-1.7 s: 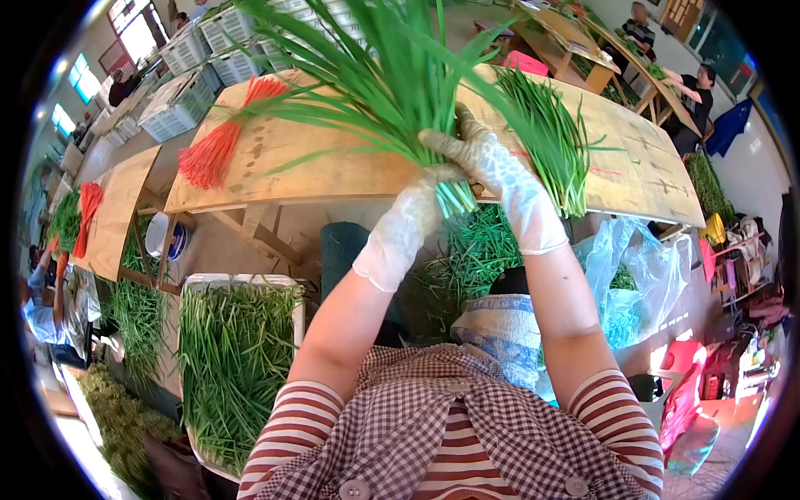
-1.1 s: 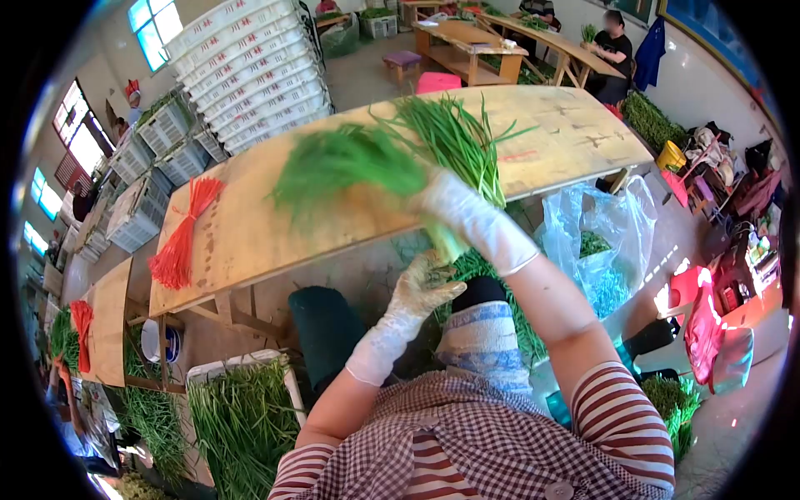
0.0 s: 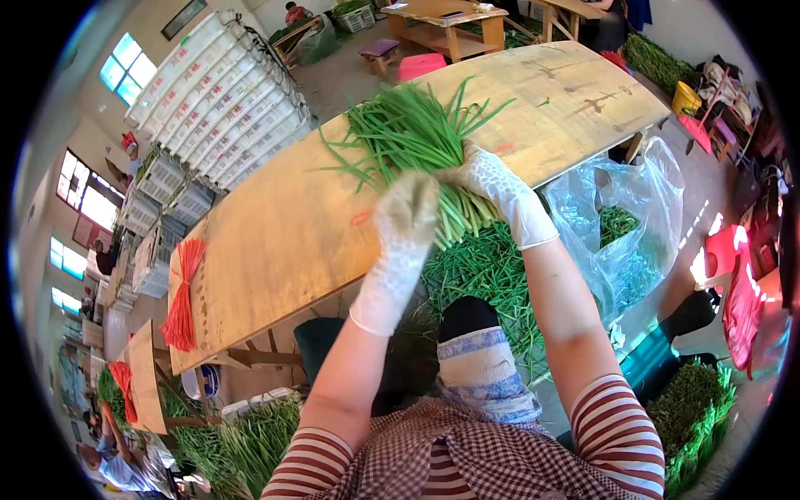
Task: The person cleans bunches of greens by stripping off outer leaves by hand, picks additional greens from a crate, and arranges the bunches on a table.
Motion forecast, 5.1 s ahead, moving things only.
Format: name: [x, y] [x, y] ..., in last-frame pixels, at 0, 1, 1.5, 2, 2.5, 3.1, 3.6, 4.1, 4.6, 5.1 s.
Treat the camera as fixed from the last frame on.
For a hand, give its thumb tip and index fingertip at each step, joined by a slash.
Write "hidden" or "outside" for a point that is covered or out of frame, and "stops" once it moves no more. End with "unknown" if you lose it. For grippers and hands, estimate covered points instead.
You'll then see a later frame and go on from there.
left hand: [434, 185]/[434, 185] [472, 167]/[469, 165] [472, 166]/[466, 162] [467, 173]/[467, 160] [467, 168]/[463, 170] [470, 166]/[468, 160] [471, 165]/[468, 158] [469, 166]/[467, 159] [470, 166]/[467, 159] [464, 165]/[469, 152]
right hand: [436, 171]/[456, 156] [500, 148]/[500, 140] [505, 130]/[507, 120] [387, 110]/[398, 104] [375, 55]/[373, 49] [487, 151]/[489, 130] stops

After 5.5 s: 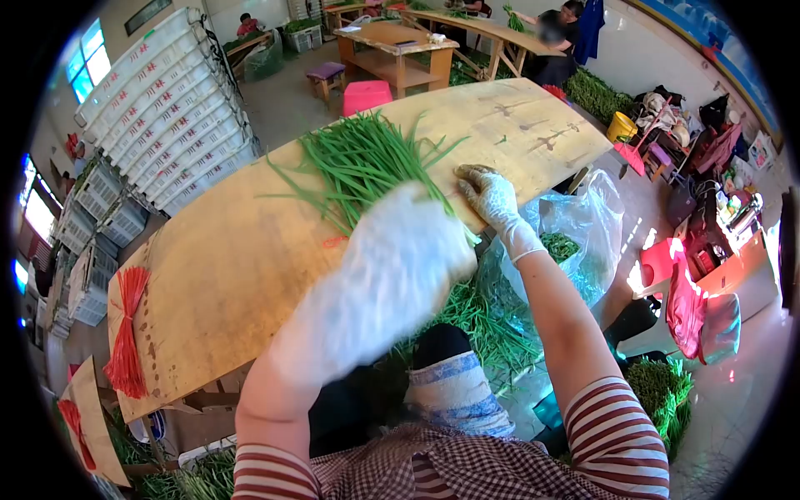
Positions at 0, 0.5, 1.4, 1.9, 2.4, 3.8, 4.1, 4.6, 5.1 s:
left hand: [436, 263]/[443, 274] [507, 489]/[512, 483] [334, 271]/[328, 241] [339, 275]/[317, 238] unknown

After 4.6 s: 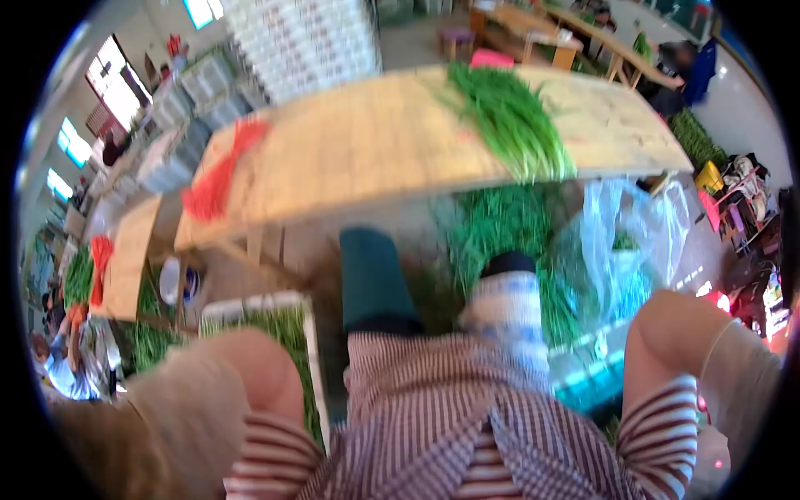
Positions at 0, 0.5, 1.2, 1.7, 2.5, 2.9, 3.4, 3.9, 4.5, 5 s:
bunch of long green chives: hidden hidden hidden hidden [196, 383] [258, 365] [264, 372] [283, 359] [254, 346] [241, 338]
left hand: [186, 330]/[137, 280] [200, 343]/[167, 314] [336, 375]/[328, 364] [260, 379]/[207, 360] [204, 375]/[185, 366] [270, 375]/[239, 373] [253, 355]/[235, 330] [239, 346]/[223, 335] [240, 347]/[219, 334] [280, 368]/[275, 350]

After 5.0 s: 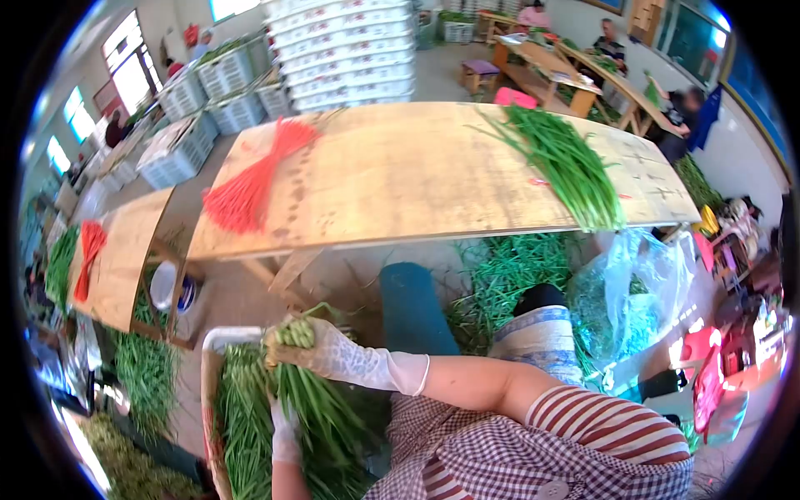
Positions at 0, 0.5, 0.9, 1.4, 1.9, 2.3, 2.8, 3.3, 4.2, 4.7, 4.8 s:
bunch of long green chives: [312, 394] [455, 12] [438, 215] [524, 239] [705, 313] [670, 72] [491, 278] [451, 57] [533, 290] [471, 314] [470, 314]
left hand: [301, 404]/[297, 384] [308, 378]/[291, 359] [419, 329]/[439, 313] [420, 300]/[416, 293] [402, 324]/[401, 324] [468, 336]/[463, 319] [413, 242]/[435, 217] [493, 102]/[465, 72] [430, 224]/[456, 243] [374, 268]/[389, 292] [377, 266]/[392, 293]
right hand: [275, 355]/[276, 344] [445, 4]/outside [464, 273]/[484, 257] [595, 274]/[595, 259] [746, 326]/[747, 308] [681, 124]/[683, 118] [562, 348]/[570, 326] [494, 150]/[524, 78] [596, 240]/[561, 232] [546, 301]/[537, 287] [552, 301]/[541, 295]

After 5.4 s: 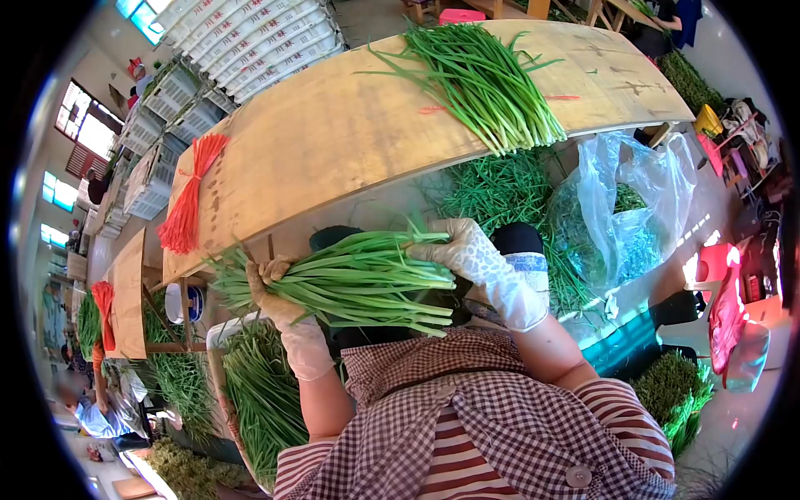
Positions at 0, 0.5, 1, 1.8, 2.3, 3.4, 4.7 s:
bunch of long green chives: [344, 278] [330, 282] [324, 296] [336, 275] [340, 276] [332, 258] [309, 275]
left hand: [246, 264]/[259, 280] [236, 268]/[251, 283] [228, 276]/[241, 289] [239, 274]/[251, 286] [242, 270]/[258, 285] [243, 270]/[254, 276] [215, 288]/[227, 292]
right hand: [411, 253]/[411, 243] [459, 221]/[458, 204] [473, 206]/[469, 207] [425, 259]/[412, 244] [411, 273]/[404, 269] [468, 224]/[458, 204] [486, 216]/[486, 193]

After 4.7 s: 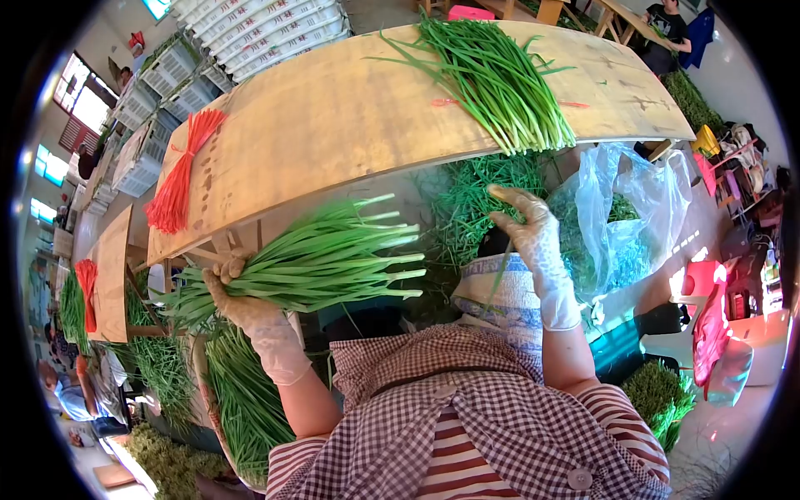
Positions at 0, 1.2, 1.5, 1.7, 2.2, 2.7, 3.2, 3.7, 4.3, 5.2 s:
bunch of long green chives: [306, 262] [325, 262] [328, 267] [313, 281] [308, 279] [309, 280] [331, 276] [309, 261] [316, 247] [310, 248]
left hand: [205, 272]/[218, 277] [221, 266]/[233, 281] [227, 265]/[239, 281] [212, 274]/[222, 290] [221, 277]/[225, 292] [199, 279]/[216, 293] [224, 257]/[238, 275] [214, 274]/[230, 286] [226, 266]/[246, 271] [219, 268]/[236, 273]
right hand: [495, 214]/[496, 191] [411, 261]/[406, 251] [407, 262]/[399, 262] [451, 249]/[447, 251] [515, 190]/[519, 173] [444, 244]/[430, 227] [404, 236]/[397, 228] [457, 227]/[450, 217] [455, 207]/[452, 220] [468, 207]/[466, 198]

